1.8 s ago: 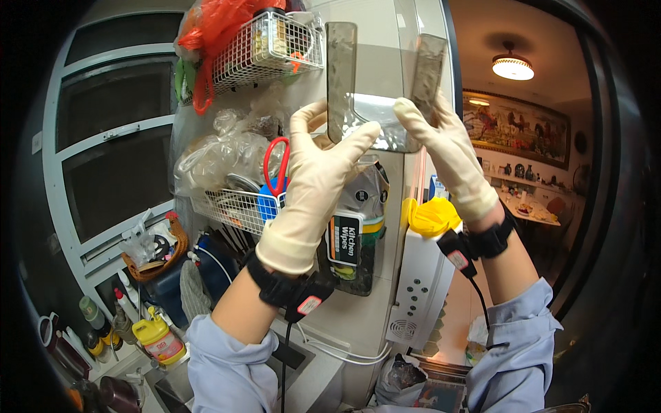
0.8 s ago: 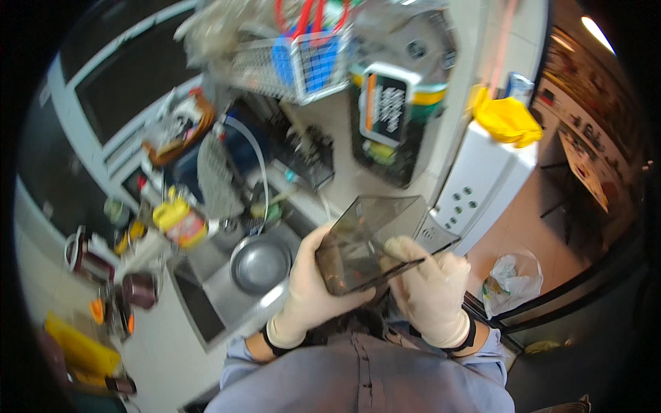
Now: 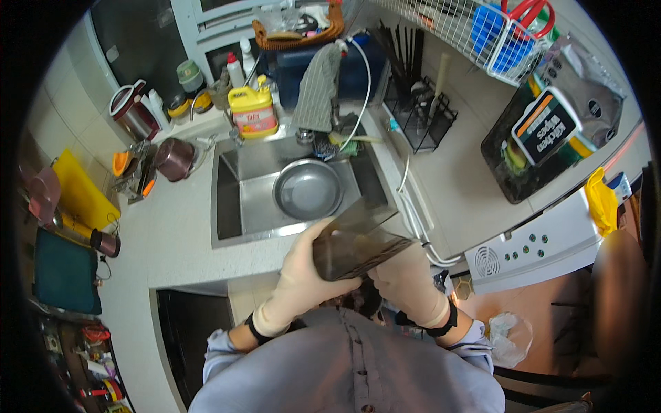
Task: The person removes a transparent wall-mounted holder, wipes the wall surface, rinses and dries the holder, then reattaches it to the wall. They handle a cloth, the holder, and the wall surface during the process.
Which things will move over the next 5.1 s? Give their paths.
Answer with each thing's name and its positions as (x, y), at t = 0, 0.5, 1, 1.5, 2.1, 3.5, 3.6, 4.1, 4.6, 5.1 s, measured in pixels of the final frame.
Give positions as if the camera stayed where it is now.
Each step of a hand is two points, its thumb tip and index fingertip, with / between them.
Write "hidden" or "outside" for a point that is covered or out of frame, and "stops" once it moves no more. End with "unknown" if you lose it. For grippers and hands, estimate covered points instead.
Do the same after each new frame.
smoky transparent plastic holder: (359, 244) (254, 194) (244, 187) (275, 193) (257, 157) (375, 117) (381, 117) (377, 115) (384, 117) (451, 131)
grey striped cloth: (318, 91) (318, 91) (323, 90) (363, 88) hidden hidden hidden hidden hidden hidden
left hand: (355, 281)/(332, 221) (253, 225)/(225, 195) (242, 218)/(220, 189) (266, 232)/(246, 186) (239, 200)/(224, 148) (339, 145)/(354, 105) (339, 149)/(357, 107) (340, 149)/(356, 102) (348, 152)/(370, 106) (389, 148)/(437, 98)
right hand: (370, 262)/(364, 254) (297, 134)/(296, 130) (328, 79)/(343, 89) (409, 80)/(419, 53) unknown

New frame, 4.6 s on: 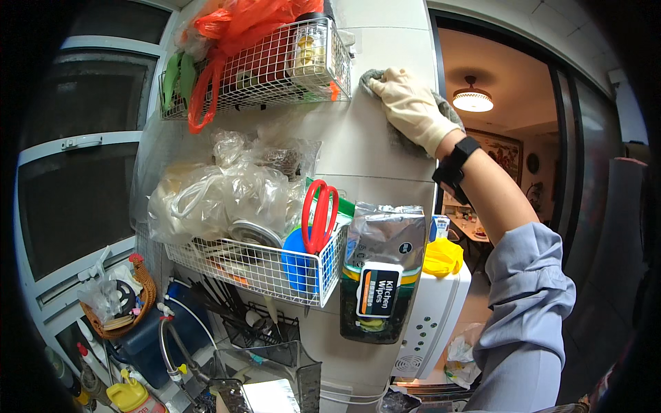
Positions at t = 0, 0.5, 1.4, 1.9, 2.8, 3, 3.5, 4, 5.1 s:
smoky transparent plastic holder: (268, 380) (331, 363) (347, 190) (356, 189) (345, 191) (349, 191) (335, 189) (332, 180) (341, 188)
grey striped cloth: (413, 114) (407, 101) (423, 108) (419, 91) (446, 88) (426, 83) (419, 89) (431, 108) (428, 62)
left hand: outside/(248, 377) outside/(295, 344) (313, 216)/(307, 190) (328, 219)/(314, 187) (316, 214)/(314, 196) (315, 215)/(315, 196) (302, 214)/(310, 195) (300, 214)/(313, 197) (310, 220)/(312, 198)
right hand: (382, 88)/(372, 83) (376, 84)/(368, 77) (380, 89)/(378, 88) (380, 75)/(379, 74) (417, 66)/(406, 56) (390, 63)/(386, 59) (385, 73)/(378, 67) (394, 88)/(383, 78) (400, 37)/(397, 32)

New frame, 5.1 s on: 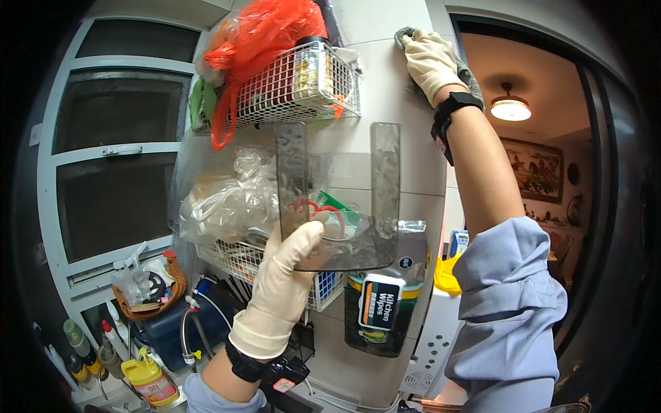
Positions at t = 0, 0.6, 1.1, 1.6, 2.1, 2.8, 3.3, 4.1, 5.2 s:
smoky transparent plastic holder: (339, 201) (345, 206) (346, 205) (336, 210) (300, 253) (362, 384) (307, 400) outside outside
grey striped cloth: (442, 70) (409, 70) (408, 70) (438, 122) (459, 170) (449, 352) (385, 396) (224, 404) (194, 342)
left hand: (304, 229)/(315, 210) (311, 234)/(318, 212) (313, 230)/(323, 211) (297, 233)/(312, 215) (259, 288)/(278, 256) (321, 407)/(357, 363) outside/(299, 383) outside outside
right hand: (409, 47)/(407, 42) (380, 52)/(375, 48) (382, 52)/(379, 50) (412, 102)/(404, 98) (422, 154)/(411, 150) (458, 325)/(460, 301) (402, 382)/(386, 365) (198, 370)/(194, 372) (180, 300)/(181, 300)

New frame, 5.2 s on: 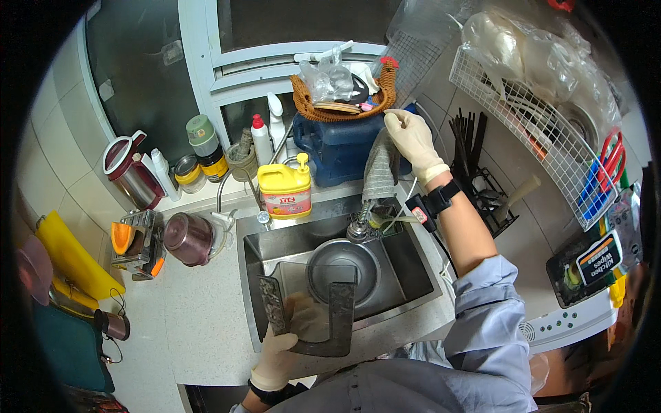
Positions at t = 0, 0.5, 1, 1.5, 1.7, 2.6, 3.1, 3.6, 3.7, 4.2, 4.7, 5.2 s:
smoky transparent plastic holder: (308, 308) (273, 312) (296, 246) (301, 238) (300, 237) (317, 255) (397, 287) (519, 290) (525, 289) (520, 282) (525, 275) (514, 281)
white cloth with blue loop: (362, 76) (360, 71) (359, 71) (360, 49) (370, 40) (387, 19) (581, 265) hidden hidden hidden hidden hidden
left hand: (296, 338)/(299, 296) (269, 339)/(259, 300) (279, 277)/(277, 234) (291, 263)/(285, 229) (289, 264)/(286, 227) (300, 292)/(297, 230) (377, 351)/(389, 252) (492, 339)/(507, 258) (498, 334)/(512, 258) (488, 316)/(501, 255) (495, 311)/(508, 250) (485, 312)/(501, 259)
right hand: (392, 115)/(388, 115) (362, 83)/(366, 78) (366, 87)/(365, 81) (370, 56)/(377, 53) (384, 29)/(388, 37) (432, 12)/(424, 10) (606, 259)/(604, 223) unknown

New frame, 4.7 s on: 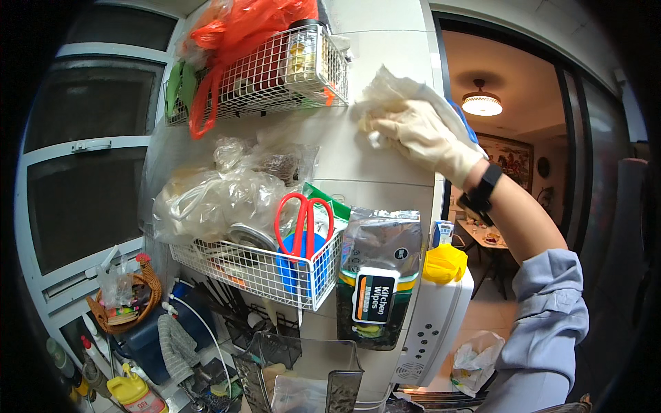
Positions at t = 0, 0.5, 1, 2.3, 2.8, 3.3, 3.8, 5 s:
smoky transparent plastic holder: (299, 377) (303, 383) hidden outside outside hidden outside outside
white cloth with blue loop: (411, 103) (413, 60) (418, 82) (347, 380) (165, 313) (111, 281) (123, 285) (123, 285)
right hand: (385, 123)/(368, 119) (388, 82)/(371, 73) (394, 96)/(380, 93) (346, 356)/(319, 337) (134, 267)/(136, 255) (114, 282)/(116, 272) outside/(191, 401) outside

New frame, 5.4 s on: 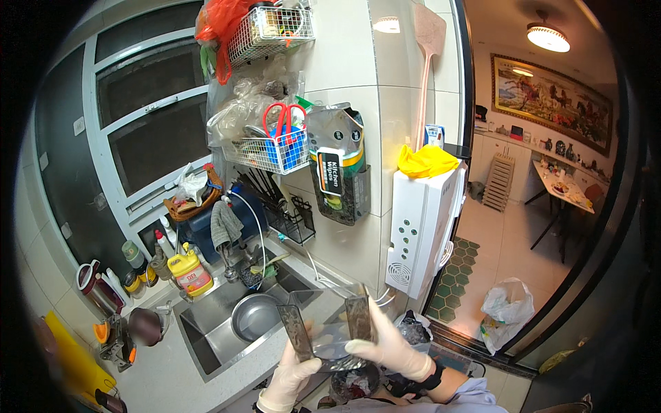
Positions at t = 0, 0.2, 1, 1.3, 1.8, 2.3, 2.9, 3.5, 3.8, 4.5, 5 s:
smoky transparent plastic holder: (328, 328) (355, 249) (329, 59) (334, 59) (335, 60) (335, 59) (336, 58) (342, 58) (339, 58) (290, 217) (316, 287)
left hand: (319, 361)/(310, 324) (298, 342)/(291, 310) (260, 296)/(267, 279) (256, 294)/(267, 277) (253, 295)/(263, 279) (247, 297)/(259, 280) (243, 295)/(257, 279) (249, 298)/(257, 282) (246, 303)/(254, 287) (270, 304)/(244, 257) (311, 333)/(278, 267)
right hand: (345, 344)/(363, 287) (368, 263)/(394, 206) (331, 60)/(360, 59) (336, 59)/(363, 60) (335, 60)/(364, 61) (334, 58)/(363, 61) (335, 57)/(364, 61) (347, 55)/(367, 60) (339, 56)/(367, 62) (299, 242)/(342, 177) (327, 328)/(352, 247)

